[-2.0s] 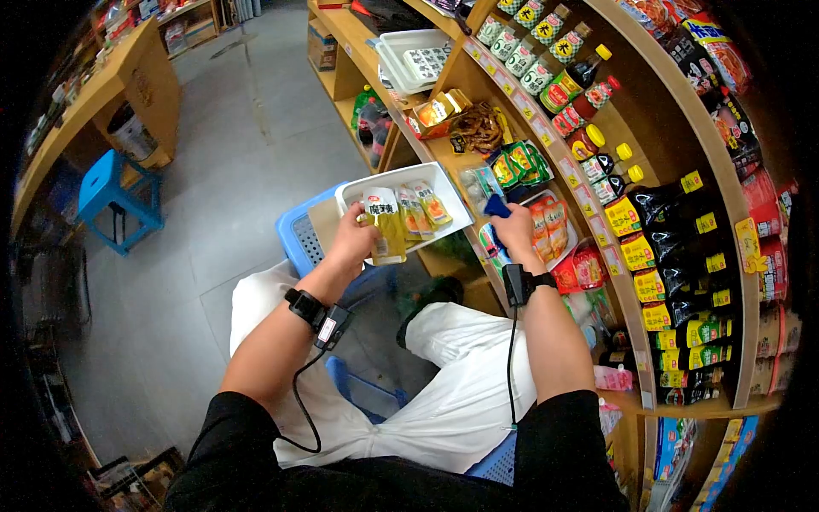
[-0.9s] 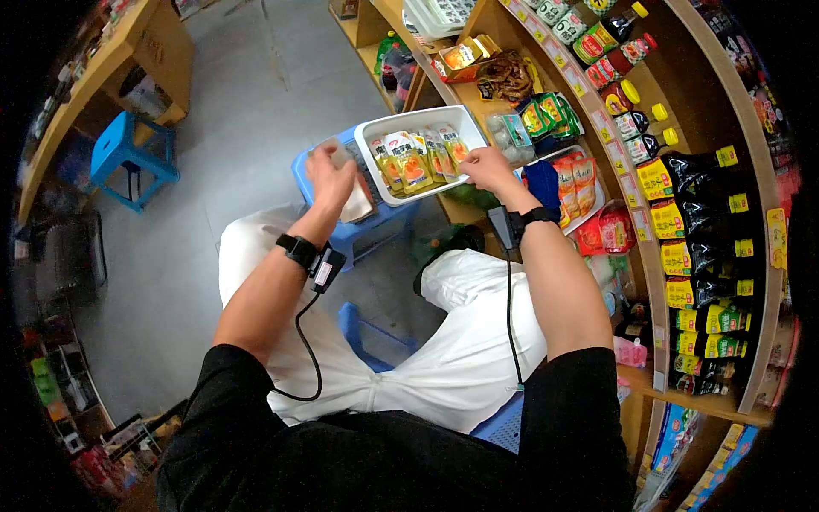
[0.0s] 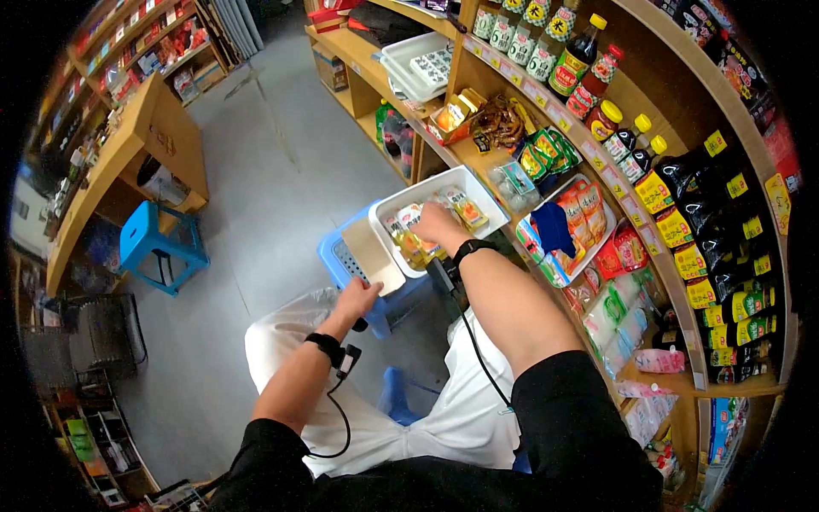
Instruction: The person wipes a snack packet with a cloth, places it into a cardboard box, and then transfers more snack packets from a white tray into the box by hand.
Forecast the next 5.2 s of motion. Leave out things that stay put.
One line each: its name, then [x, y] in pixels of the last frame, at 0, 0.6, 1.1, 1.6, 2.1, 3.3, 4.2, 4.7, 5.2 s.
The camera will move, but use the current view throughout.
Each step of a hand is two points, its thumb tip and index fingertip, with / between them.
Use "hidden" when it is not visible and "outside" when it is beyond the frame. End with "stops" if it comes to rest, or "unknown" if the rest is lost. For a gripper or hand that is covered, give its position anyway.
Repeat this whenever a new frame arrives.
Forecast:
narrow open cardboard box: [372, 256] [363, 262] [359, 269] [364, 285] [380, 276] [395, 280] [379, 272] stops
yellow and white snack packet: hidden hidden [408, 224] [432, 206] [424, 211] [390, 239] [369, 232] [366, 237] [366, 238]
left hand: [378, 278]/[365, 288] [359, 285]/[360, 289] [355, 289]/[359, 292] [360, 302]/[353, 293] [378, 298]/[370, 286] [385, 293]/[380, 281] [371, 286]/[365, 277] stops
right hand: [414, 223]/[424, 212] [418, 234]/[430, 208] [414, 223]/[416, 222] [431, 188]/[428, 193] [434, 191]/[434, 185] [397, 211]/[402, 207] [421, 226]/[428, 211] [419, 214]/[430, 209] [432, 222]/[444, 215]

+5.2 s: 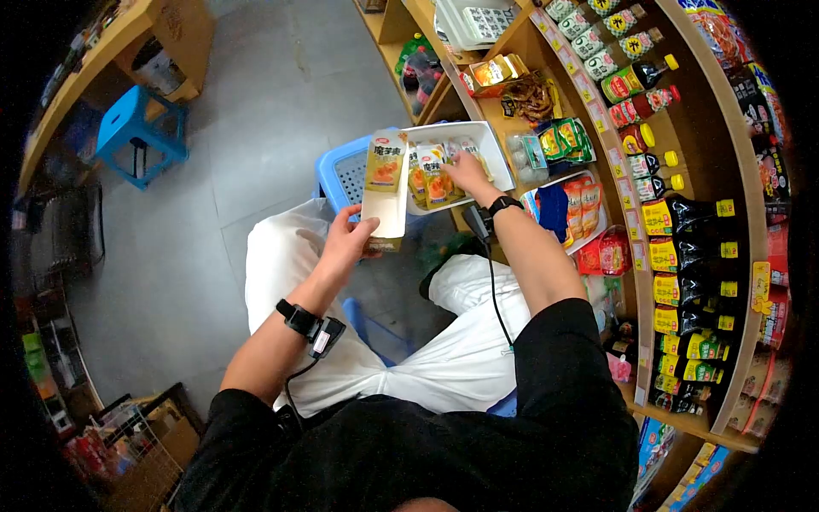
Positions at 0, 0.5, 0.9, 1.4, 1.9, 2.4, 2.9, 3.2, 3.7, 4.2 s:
narrow open cardboard box: [384, 201] [385, 198] [383, 199] [368, 193] [368, 183] [392, 193] stops
yellow and white snack packet: [385, 163] [387, 161] [386, 162] [382, 148] [380, 139] [401, 162] [405, 169] [402, 174] hidden hidden
yellow and white snack packet: hidden [435, 178] [432, 172] [457, 143] [460, 134] [459, 125] [429, 129] [428, 138] [407, 165] [404, 159]
left hand: [377, 215]/[367, 206] [377, 215]/[370, 205] [375, 215]/[370, 206] [359, 202]/[348, 182] [360, 191]/[365, 179] [382, 212]/[377, 193] stops
right hand: [442, 165]/[454, 162] [427, 173]/[446, 151] [429, 163]/[438, 160] [461, 127]/[464, 120] [474, 118]/[470, 113] [474, 111]/[469, 105] [438, 118]/[437, 115] [442, 126]/[449, 119] [426, 136]/[434, 130] [445, 128]/[448, 138]

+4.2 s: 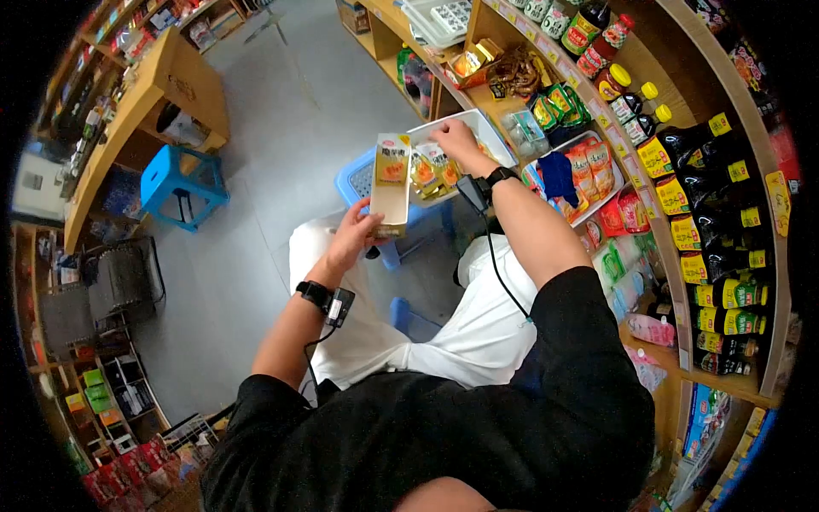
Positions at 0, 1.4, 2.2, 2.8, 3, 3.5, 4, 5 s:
yellow and white snack packet: hidden hidden [440, 157] [458, 120] [453, 119] [423, 119] [399, 131] [395, 159]
right hand: [428, 126]/[436, 133] [446, 160]/[447, 153] [438, 166]/[455, 135] [448, 117]/[448, 113] [452, 103]/[448, 105] [432, 101]/[426, 104] [405, 118]/[408, 108] [406, 140]/[413, 127]

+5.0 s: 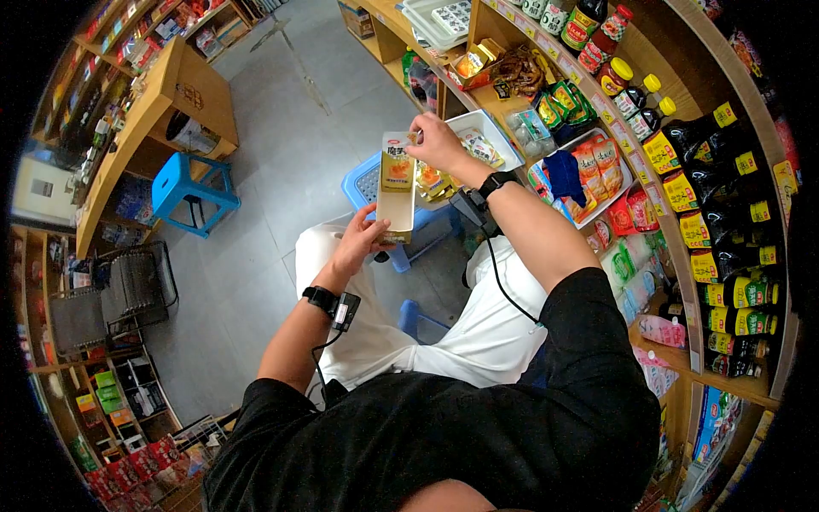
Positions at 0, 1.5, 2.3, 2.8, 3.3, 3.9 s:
yellow and white snack packet: hidden hidden hidden hidden [448, 156] [449, 126]
right hand: [408, 143]/[415, 130] [448, 157]/[456, 154] [439, 175]/[440, 157] [441, 167]/[441, 155] [444, 139]/[450, 137] [460, 104]/[457, 108]

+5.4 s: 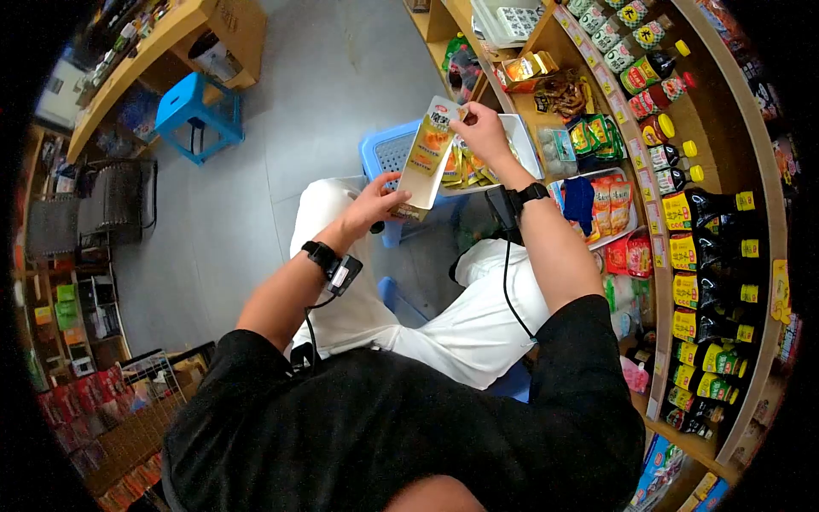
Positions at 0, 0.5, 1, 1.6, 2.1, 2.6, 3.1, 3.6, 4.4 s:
yellow and white snack packet: [435, 132] [429, 149] stops
right hand: [451, 118]/[457, 113] [448, 125]/[459, 122] [447, 121]/[458, 124] [464, 113]/[469, 122] [481, 115]/[485, 127] [474, 135]/[483, 140] [462, 164]/[470, 157] [446, 159]/[465, 142] [459, 167]/[458, 158]

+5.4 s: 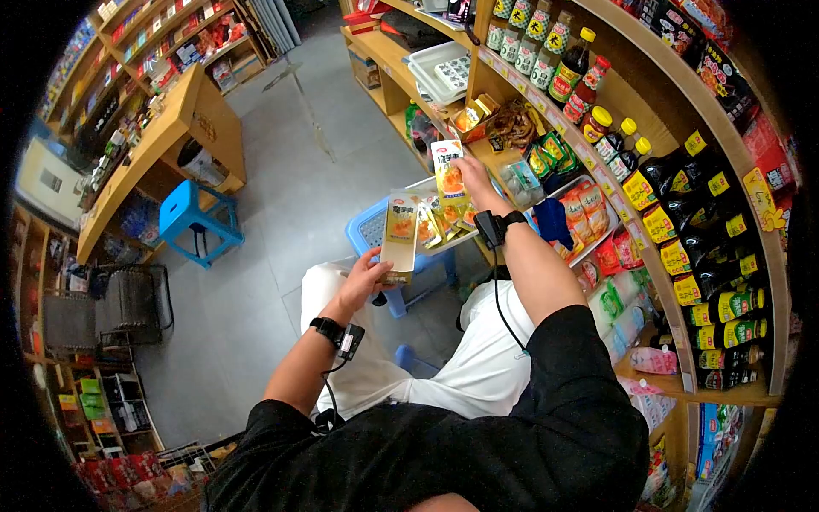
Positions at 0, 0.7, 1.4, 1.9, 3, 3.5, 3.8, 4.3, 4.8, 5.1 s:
yellow and white snack packet: [449, 172] [433, 174] [413, 178] [408, 180] [402, 208] [400, 216] stops
right hand: [453, 156]/[448, 160] [440, 155]/[437, 157] [421, 159]/[413, 160] [413, 164]/[410, 166] [409, 186]/[415, 183] [407, 196]/[415, 186] [407, 200]/[415, 189] [404, 196]/[416, 186] [408, 195]/[420, 189] [425, 171]/[432, 180]

